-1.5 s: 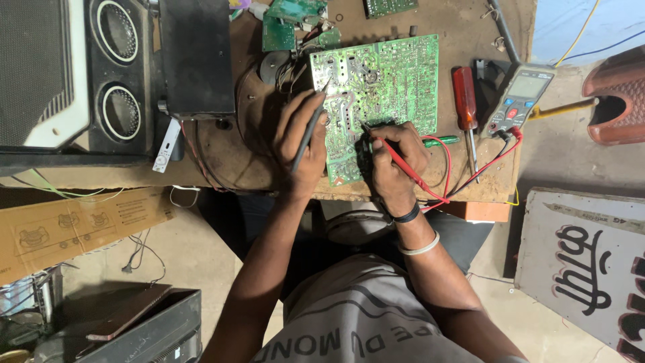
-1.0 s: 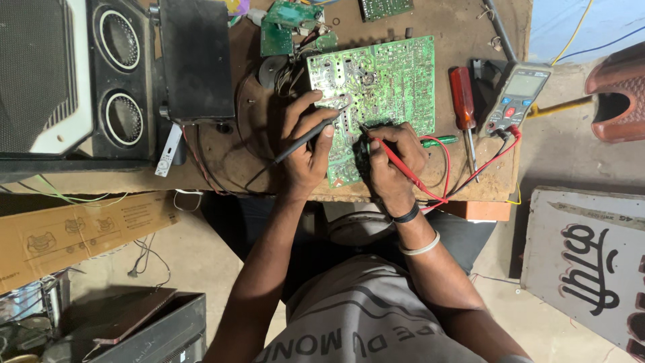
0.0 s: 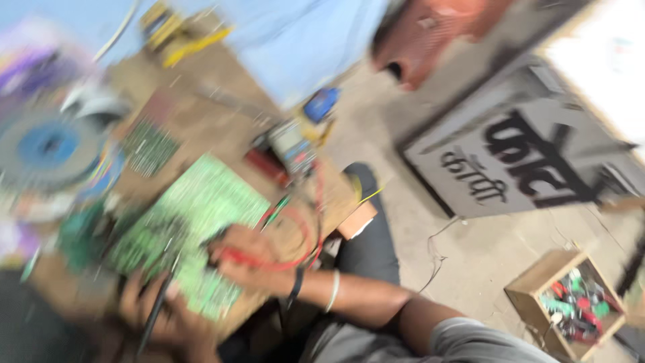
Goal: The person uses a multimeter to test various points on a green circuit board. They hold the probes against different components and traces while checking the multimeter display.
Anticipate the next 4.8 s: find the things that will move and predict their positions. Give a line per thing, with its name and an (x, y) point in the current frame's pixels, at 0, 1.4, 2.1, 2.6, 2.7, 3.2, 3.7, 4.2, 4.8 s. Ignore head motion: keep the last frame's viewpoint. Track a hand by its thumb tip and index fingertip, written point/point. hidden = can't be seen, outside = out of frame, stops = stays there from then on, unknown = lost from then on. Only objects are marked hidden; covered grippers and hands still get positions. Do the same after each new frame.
red multimeter probe: (240, 257) (246, 243) (247, 242) (250, 241) stops
right hand: (215, 264)/(211, 254) (213, 241)/(207, 237) (214, 239)/(213, 235) (219, 237)/(217, 232) (223, 236)/(221, 232) stops

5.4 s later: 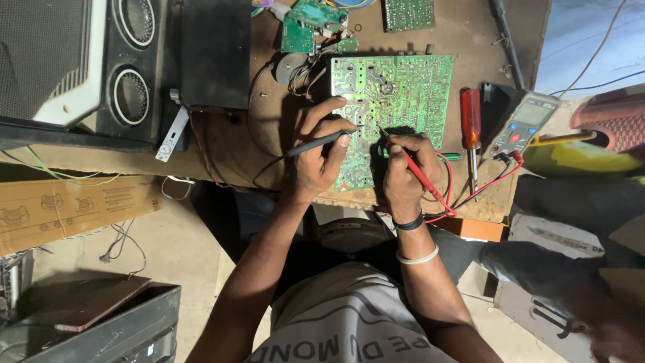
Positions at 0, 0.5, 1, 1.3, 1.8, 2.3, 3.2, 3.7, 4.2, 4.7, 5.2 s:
red multimeter probe: (416, 171) (417, 175) (406, 176) (407, 177) (408, 176) (404, 176) (524, 160) (514, 152) (503, 153) (505, 155) (509, 149)
grey digital multimeter: (523, 127) (523, 127) (523, 127) (523, 127) (523, 127) (523, 127) (519, 126) (498, 121) (492, 116) (497, 119) (500, 110)
right hand: (398, 145)/(397, 139) (399, 149)/(397, 143) (393, 148)/(393, 146) (393, 148)/(393, 146) (395, 147)/(393, 145) (392, 149)/(391, 147) (516, 138)/(543, 136) (488, 133)/(518, 132) (486, 136)/(507, 138) (488, 134)/(511, 136) (492, 126)/(510, 130)

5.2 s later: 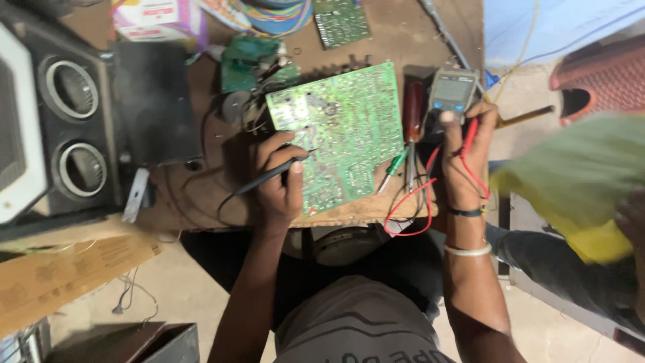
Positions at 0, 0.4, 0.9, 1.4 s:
red multimeter probe: (471, 136) (492, 175) (375, 189) (365, 190)
right hand: (449, 117)/(468, 118) (509, 165)/(496, 129) (351, 166)/(353, 160) (342, 166)/(347, 161)

